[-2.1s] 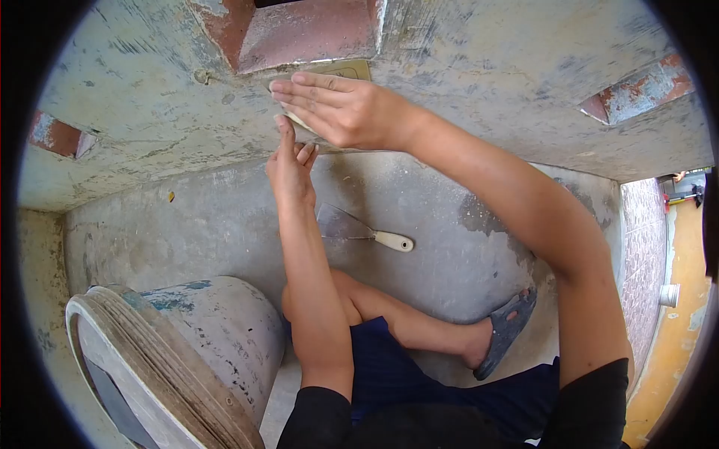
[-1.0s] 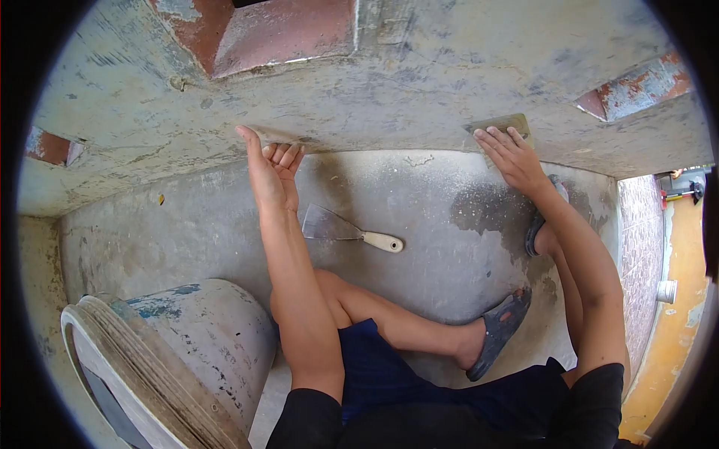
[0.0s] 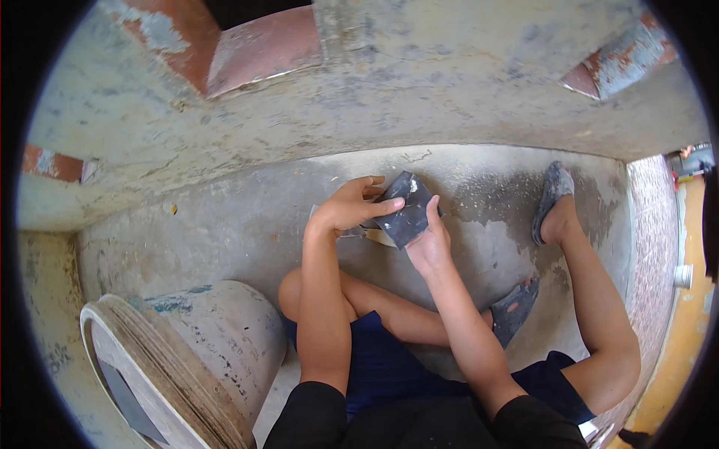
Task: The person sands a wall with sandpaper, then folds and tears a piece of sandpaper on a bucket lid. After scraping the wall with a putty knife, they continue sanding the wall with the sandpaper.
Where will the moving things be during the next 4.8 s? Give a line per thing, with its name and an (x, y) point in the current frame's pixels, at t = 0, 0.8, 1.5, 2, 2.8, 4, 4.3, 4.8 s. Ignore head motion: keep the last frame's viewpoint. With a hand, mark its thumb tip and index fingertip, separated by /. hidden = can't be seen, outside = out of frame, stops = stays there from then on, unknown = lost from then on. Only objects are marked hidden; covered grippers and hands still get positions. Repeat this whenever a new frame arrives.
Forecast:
folded sandpaper piece, dark grey with olive backing: (406, 209) (412, 224) (473, 132) (447, 139) (429, 143) (480, 137) (399, 140) (399, 139)
left hand: (401, 204)/(377, 181) (408, 230)/(415, 195) (394, 152)/(391, 152) (380, 142)/(381, 141) (377, 145)/(376, 144) (337, 152)/(338, 151) (349, 153)/(350, 154) (344, 155)/(345, 156)
right hand: (439, 196)/(411, 189) (427, 207)/(408, 210) (455, 131)/(456, 128) (447, 137)/(451, 135) (437, 136)/(436, 131) (470, 131)/(468, 126) (412, 133)/(410, 128) (413, 138)/(415, 132)

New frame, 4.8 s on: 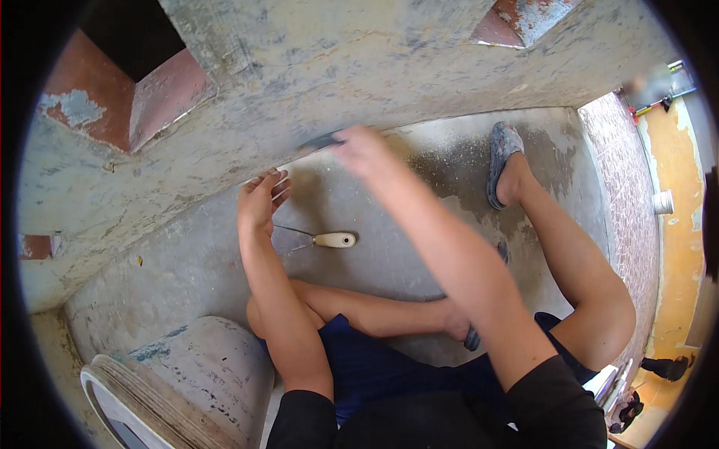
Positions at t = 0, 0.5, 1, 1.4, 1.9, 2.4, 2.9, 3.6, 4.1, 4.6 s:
folded sandpaper piece, dark grey with olive backing: (326, 140) (310, 153) (299, 160) (363, 153) (333, 154) (279, 164) (289, 160) (276, 166) (276, 166) (285, 159)
left hand: (273, 170)/(277, 170) (265, 178)/(266, 176) (259, 178)/(260, 174) (311, 158)/(327, 181) (322, 146)/(329, 142) (265, 164)/(268, 159) (273, 160)/(275, 156) (258, 166)/(262, 163) (261, 165)/(261, 162) (268, 161)/(268, 159)
right hand: (339, 136)/(340, 129) (318, 142)/(319, 137) (306, 151)/(308, 143) (372, 146)/(371, 136) (363, 141)/(354, 142) (301, 150)/(295, 148) (311, 151)/(307, 146) (298, 149)/(296, 147) (299, 152)/(296, 149) (306, 147)/(304, 143)

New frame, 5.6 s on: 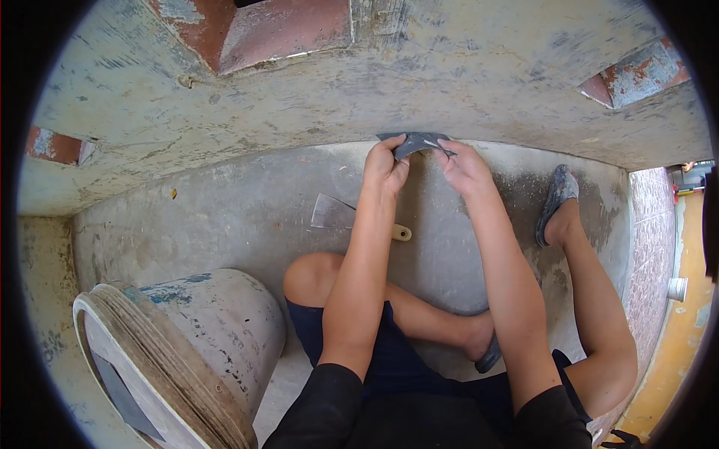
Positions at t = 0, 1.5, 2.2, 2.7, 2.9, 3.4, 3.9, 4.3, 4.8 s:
folded sandpaper piece, dark grey with olive backing: (417, 143) (302, 141) (309, 137) (301, 135) (353, 135) (303, 143) (295, 143) (343, 140) (355, 130)
left hand: (396, 135)/(396, 131) (286, 140)/(286, 136) (289, 136)/(289, 133) (285, 135)/(285, 132) (333, 132)/(333, 128) (287, 143)/(287, 139) (282, 144)/(282, 141) (322, 138)/(322, 135) (329, 127)/(330, 123)
right hand: (437, 139)/(435, 135) (335, 131)/(334, 124) (342, 127)/(339, 124) (337, 122)/(333, 119) (384, 127)/(378, 125) (334, 139)/(332, 131) (326, 136)/(323, 129) (370, 138)/(363, 135) (387, 127)/(378, 125)

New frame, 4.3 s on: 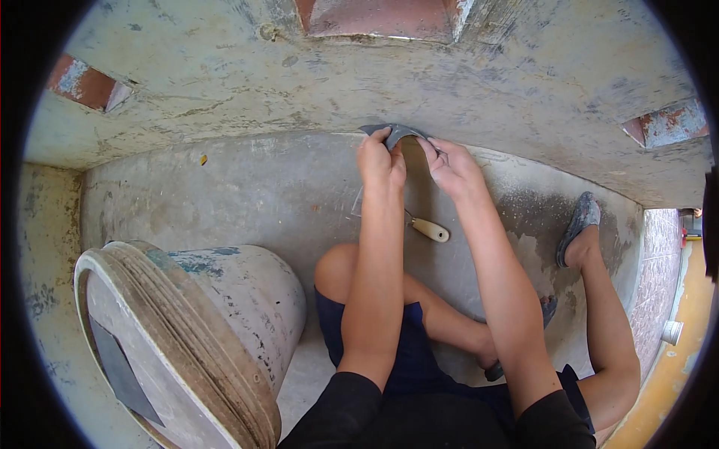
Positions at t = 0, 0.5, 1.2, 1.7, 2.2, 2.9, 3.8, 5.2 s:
folded sandpaper piece, dark grey with olive backing: (400, 134) (418, 125) (409, 120) (475, 158) (449, 161) (418, 129) (433, 121) (414, 114)
left hand: (379, 127)/(380, 124) (394, 117)/(395, 114) (387, 115)/(388, 110) (449, 134)/(452, 132) (439, 162)/(426, 161) (393, 137)/(353, 137) (461, 124)/(422, 104) (446, 125)/(402, 92)
right hand: (427, 136)/(419, 132) (449, 129)/(440, 125) (447, 121)/(435, 115) (507, 167)/(496, 157) (442, 188)/(445, 162) (438, 145)/(443, 146) (466, 150)/(471, 157) (454, 147)/(453, 135)

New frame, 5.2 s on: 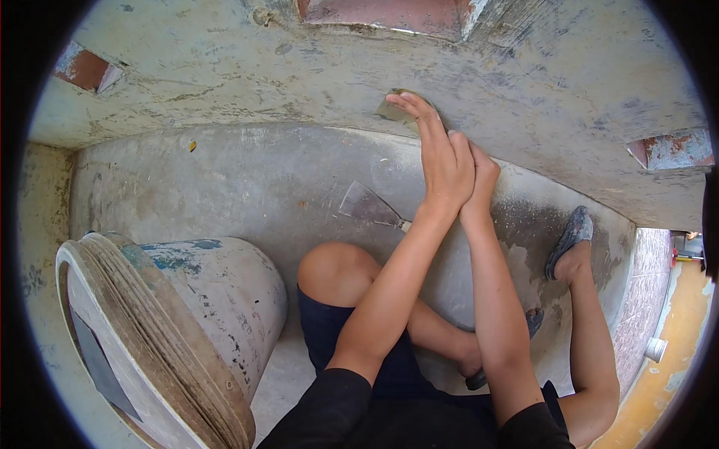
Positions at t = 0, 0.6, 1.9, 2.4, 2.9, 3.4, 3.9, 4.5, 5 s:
folded sandpaper piece, dark grey with olive backing: (412, 113) (405, 112) (384, 108) (409, 94) (400, 84) (404, 84) (401, 80) (382, 107) (302, 107)
left hand: (445, 128)/(401, 90) (439, 125)/(392, 87) (422, 115)/(362, 90) (474, 118)/(412, 63) (465, 104)/(395, 48) (483, 117)/(416, 52) (461, 101)/(384, 42) (420, 117)/(378, 101) (341, 105)/(306, 98)
right hand: (451, 151)/(451, 139) (444, 144)/(445, 133) (435, 135)/(435, 127) (465, 131)/(464, 128) (462, 126)/(461, 121) (468, 126)/(471, 125) (464, 125)/(469, 124) (444, 169)/(451, 146) (430, 229)/(433, 209)

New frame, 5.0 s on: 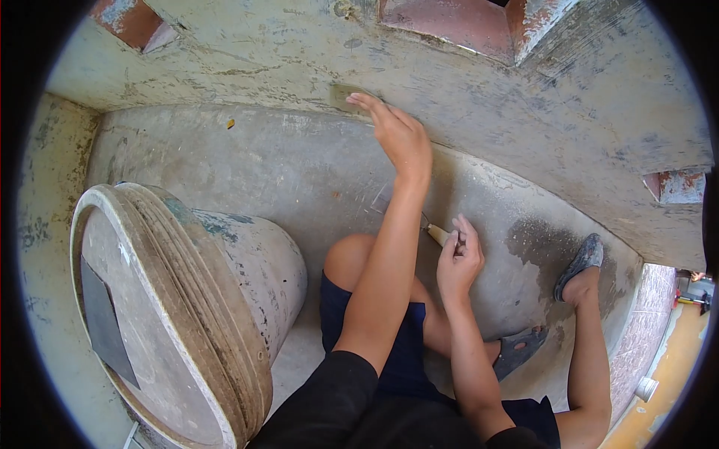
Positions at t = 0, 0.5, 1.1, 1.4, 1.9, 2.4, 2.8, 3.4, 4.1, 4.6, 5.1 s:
folded sandpaper piece, dark grey with olive backing: (355, 101) (385, 107) (368, 98) (359, 96) (382, 101) (418, 122) (426, 146) (520, 212) (601, 203) (588, 195) (596, 200)
left hand: (393, 105)/(359, 94) (419, 119)/(384, 99) (412, 111)/(375, 88) (405, 109)/(369, 87) (416, 112)/(377, 91) (427, 113)/(426, 116) (406, 110)/(407, 124) (505, 203)/(505, 200) (481, 151)/(469, 145) (479, 146)/(482, 149) (507, 157)/(508, 154)
right hand: (457, 235)/(462, 216) (456, 232)/(459, 213) (449, 211)/(454, 189) (453, 215)/(458, 193) (427, 160)/(444, 132) (439, 155)/(444, 146) (448, 169)/(448, 161) (546, 247)/(523, 220) (586, 196)/(599, 206) (581, 198)/(602, 204) (583, 195)/(597, 200)

